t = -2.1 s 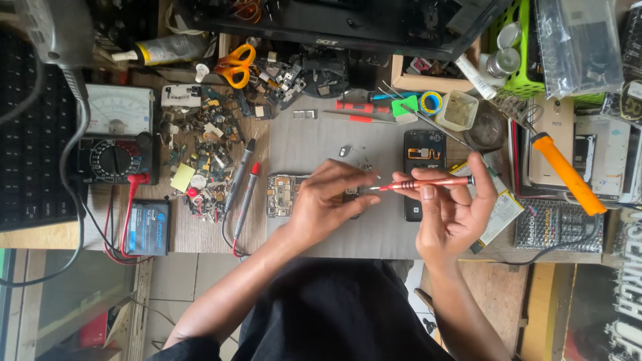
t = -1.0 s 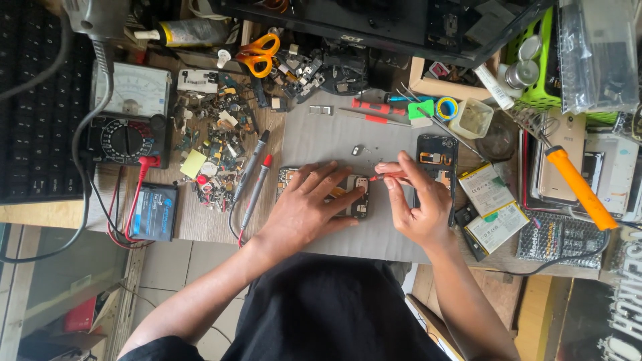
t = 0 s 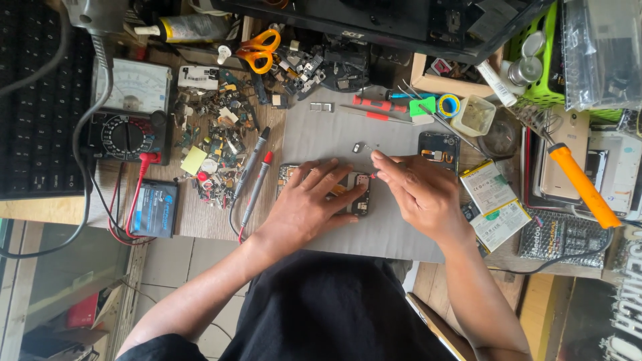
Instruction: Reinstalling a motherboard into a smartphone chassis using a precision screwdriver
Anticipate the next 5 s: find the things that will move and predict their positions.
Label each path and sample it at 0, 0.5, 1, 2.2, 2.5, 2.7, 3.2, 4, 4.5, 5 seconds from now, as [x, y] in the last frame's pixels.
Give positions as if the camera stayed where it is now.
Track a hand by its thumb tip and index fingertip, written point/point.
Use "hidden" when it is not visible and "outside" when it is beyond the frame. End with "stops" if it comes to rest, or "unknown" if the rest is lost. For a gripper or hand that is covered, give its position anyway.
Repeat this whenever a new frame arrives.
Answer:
red precision screwdriver: [376, 175] [382, 170] hidden [390, 173] [394, 170] [407, 167] [419, 156] [407, 154] [411, 159] [423, 164]
left hand: [358, 219]/[361, 191] [355, 219]/[361, 191] [356, 217]/[360, 187] [366, 206]/[362, 186] [372, 183]/[367, 177] [373, 178]/[369, 176] [368, 167]/[364, 162] [359, 165]/[356, 158] [371, 172]/[364, 162] [370, 178]/[371, 173]
right hand: [386, 174]/[375, 156] [381, 173]/[387, 139] [377, 173]/[373, 150] [375, 179]/[383, 142] [400, 177]/[412, 139] [409, 171]/[429, 137] [419, 160]/[444, 129] [409, 158]/[427, 128] [418, 162]/[444, 129] [434, 165]/[461, 135]

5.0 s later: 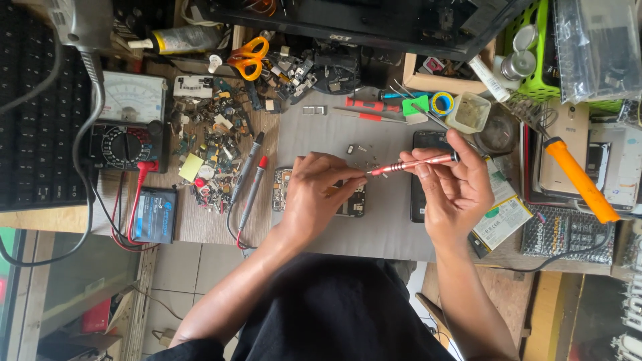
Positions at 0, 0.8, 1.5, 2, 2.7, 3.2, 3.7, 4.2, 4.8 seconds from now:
red precision screwdriver: [413, 163] [415, 170] [416, 170] [409, 171] [385, 172] [380, 171] [372, 174] [366, 176] [373, 175]
left hand: [362, 179]/[363, 174] [368, 180]/[367, 177] [369, 181]/[369, 176] [358, 188]/[362, 179] [354, 215]/[358, 192] [349, 208]/[359, 192] stops
right hand: [424, 164]/[449, 133] [427, 172]/[455, 139] [428, 173]/[457, 138] [413, 174]/[431, 144] [391, 172]/[395, 147] [385, 171]/[387, 145] [379, 174]/[379, 148] stops

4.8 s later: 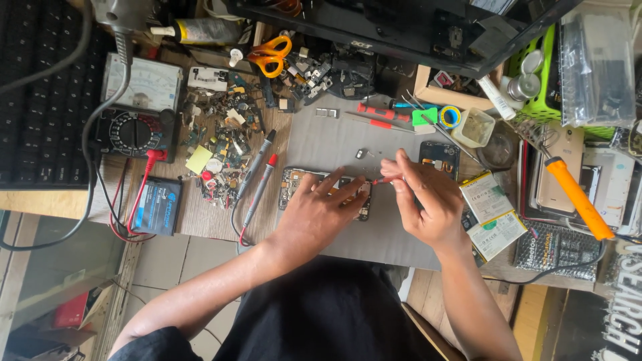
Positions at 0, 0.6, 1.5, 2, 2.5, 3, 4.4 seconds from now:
red precision screwdriver: [388, 179] [378, 180] [377, 180] [375, 180] [387, 175] [442, 168] [444, 173]
left hand: [352, 211]/[365, 197] [352, 212]/[365, 197] [352, 212]/[364, 195] [352, 211]/[364, 196] [354, 210]/[365, 195] [356, 177]/[369, 173] [350, 138]/[347, 143]
right hand: [397, 178]/[396, 153] [383, 176]/[388, 154] [386, 176]/[387, 152] [384, 177]/[382, 156] [391, 181]/[392, 152] [445, 168]/[477, 135] [445, 174]/[476, 142]

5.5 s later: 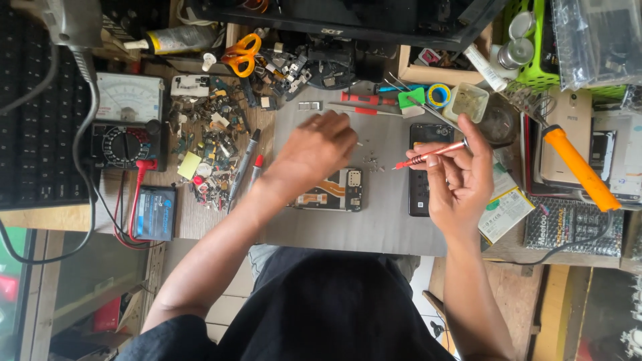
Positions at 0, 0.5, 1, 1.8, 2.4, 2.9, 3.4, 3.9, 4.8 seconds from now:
red precision screwdriver: [430, 154] [420, 151] [424, 152] [429, 155] [428, 154] [394, 141] [405, 137] stops
small black and silver phone component: [347, 143] [347, 143] [347, 143] [347, 141] [347, 139] [343, 132] stops
left hand: [353, 138]/[348, 146] [338, 141]/[342, 136] [336, 136]/[340, 131] [332, 126]/[333, 120] [343, 138]/[345, 131] [332, 146]/[338, 137] [362, 157]/[358, 144] [365, 154]/[364, 150] [364, 156]/[364, 153]
right hand: [433, 154]/[465, 117] [424, 151]/[451, 113] [427, 153]/[455, 116] [432, 156]/[458, 118] [432, 154]/[457, 116] [401, 143]/[416, 107] [407, 141]/[434, 103] [408, 142]/[439, 104] [406, 144]/[432, 107]

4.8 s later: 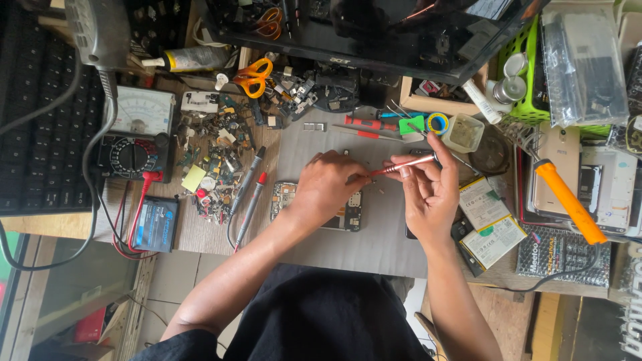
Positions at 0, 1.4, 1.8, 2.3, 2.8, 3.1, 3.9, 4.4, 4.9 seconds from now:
red precision screwdriver: [403, 165] [398, 168] [404, 172] [390, 177] [376, 175] [373, 175] [360, 180] [351, 183] [350, 182]
left hand: [365, 178]/[365, 174] [366, 178]/[364, 174] [339, 228]/[349, 212] [339, 223]/[349, 208] [339, 223]/[350, 201] [336, 225]/[349, 201] [336, 224]/[350, 195] [340, 223]/[353, 192] [343, 223]/[354, 190]
right hand: [406, 168]/[433, 135] [402, 173]/[424, 140] [407, 177]/[433, 143] [393, 181]/[414, 150] [380, 179]/[395, 148] [376, 179]/[387, 149] [360, 179]/[356, 154] [359, 175]/[361, 157] [358, 174]/[358, 157]

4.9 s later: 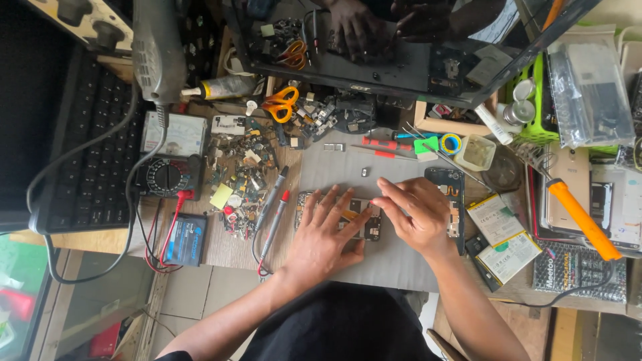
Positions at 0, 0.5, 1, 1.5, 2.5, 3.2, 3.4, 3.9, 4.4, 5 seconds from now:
red precision screwdriver: [372, 204] [381, 202] [376, 206] [371, 207] [381, 198] [405, 190] [407, 194] [401, 195] stops
left hand: [362, 241]/[373, 210] [363, 242]/[374, 212] [364, 242]/[375, 212] [363, 242]/[372, 212] [365, 243]/[370, 212] [372, 213]/[371, 206] stops
right hand: [379, 196]/[380, 181] [392, 196]/[381, 173] [382, 196]/[380, 181] [375, 195]/[373, 185] [393, 197]/[394, 170] [416, 190]/[431, 158] [415, 196]/[434, 168] [407, 197]/[420, 170] stops

